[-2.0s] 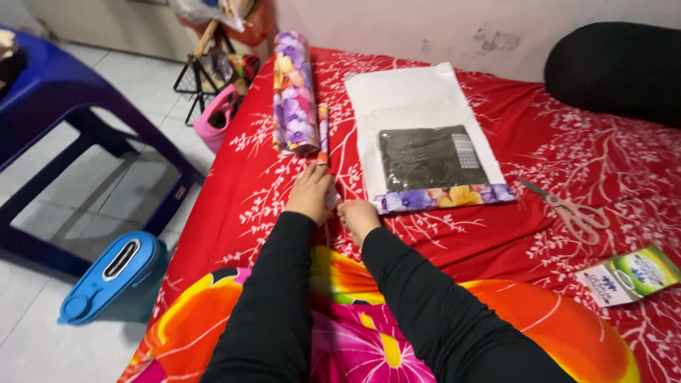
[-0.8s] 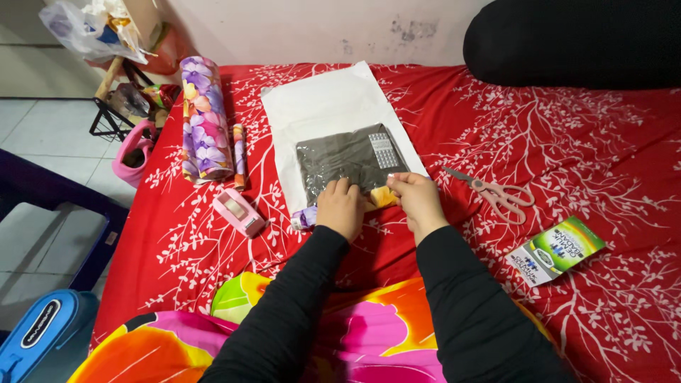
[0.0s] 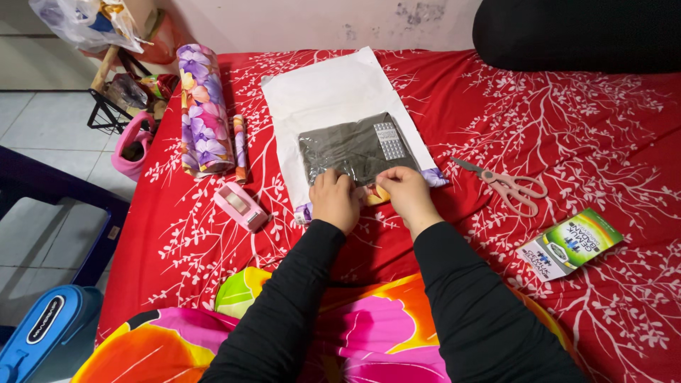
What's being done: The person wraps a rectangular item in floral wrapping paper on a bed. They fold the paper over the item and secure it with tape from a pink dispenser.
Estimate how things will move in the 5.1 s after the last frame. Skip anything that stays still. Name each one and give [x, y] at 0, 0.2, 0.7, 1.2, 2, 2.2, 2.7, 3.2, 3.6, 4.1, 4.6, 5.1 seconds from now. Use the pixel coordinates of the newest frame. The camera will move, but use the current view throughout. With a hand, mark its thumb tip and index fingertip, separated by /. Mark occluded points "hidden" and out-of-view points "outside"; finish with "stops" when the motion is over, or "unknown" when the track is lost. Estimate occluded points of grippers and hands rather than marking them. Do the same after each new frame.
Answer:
floral wrapping paper sheet with white back: [343, 132] [344, 131] [342, 128] [341, 127] [340, 128] [342, 128] [334, 130] [315, 137] stops
strip of clear tape: [375, 181] [363, 187] [355, 192] [354, 191] [355, 190] hidden hidden hidden hidden hidden hidden hidden
left hand: [357, 193]/[351, 190] [353, 195]/[348, 187] [344, 209]/[346, 199] [351, 214]/[354, 190] [360, 215]/[349, 182] [360, 217]/[346, 182] [334, 235]/[334, 209] [234, 232]/[215, 204] [243, 234]/[211, 192] [247, 230]/[221, 186] stops
right hand: [378, 179]/[377, 179] [371, 181]/[367, 183] [365, 184]/[358, 190] [364, 186]/[356, 190] [362, 191]/[358, 189] [359, 192]/[354, 188] [343, 203]/[342, 201] [263, 214]/[261, 208] [246, 212]/[252, 215] [257, 213]/[256, 216] [261, 218]/[262, 224] [262, 221]/[262, 225]

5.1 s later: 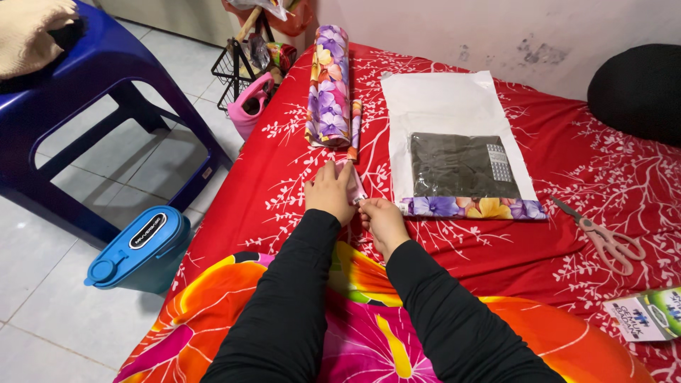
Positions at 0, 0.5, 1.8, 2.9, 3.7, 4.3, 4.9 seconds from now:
floral wrapping paper sheet with white back: [454, 141] [454, 141] [464, 143] [463, 141] [468, 138] stops
strip of clear tape: [359, 200] [360, 201] [503, 199] [417, 198] [426, 203] [426, 202] hidden
left hand: [354, 207]/[347, 160] [356, 208]/[348, 162] [421, 210]/[414, 195] [406, 199]/[410, 192] [415, 211]/[427, 203] [417, 214]/[427, 205] [425, 217]/[433, 192]
right hand: [362, 203]/[361, 206] [362, 205]/[360, 208] [503, 204]/[504, 191] [438, 210]/[428, 204] [437, 210]/[428, 201] [430, 214]/[426, 196] [466, 212]/[469, 184]

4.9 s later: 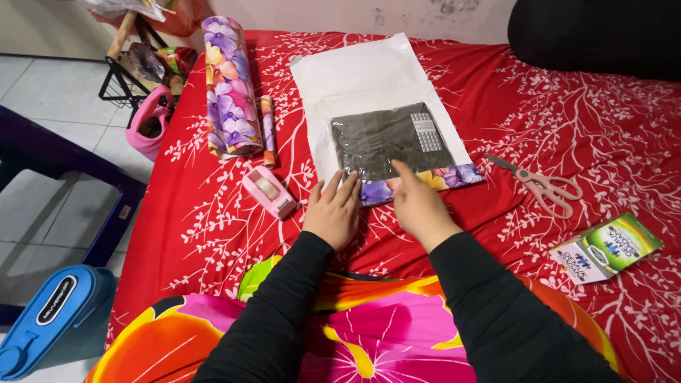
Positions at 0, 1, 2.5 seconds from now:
floral wrapping paper sheet with white back: [378, 115] [378, 115] [387, 127]
left hand: [356, 209]/[357, 181] [363, 207]/[366, 185] [417, 205]/[423, 171]
right hand: [396, 192]/[392, 161] [401, 217]/[399, 178] [436, 192]/[445, 172]

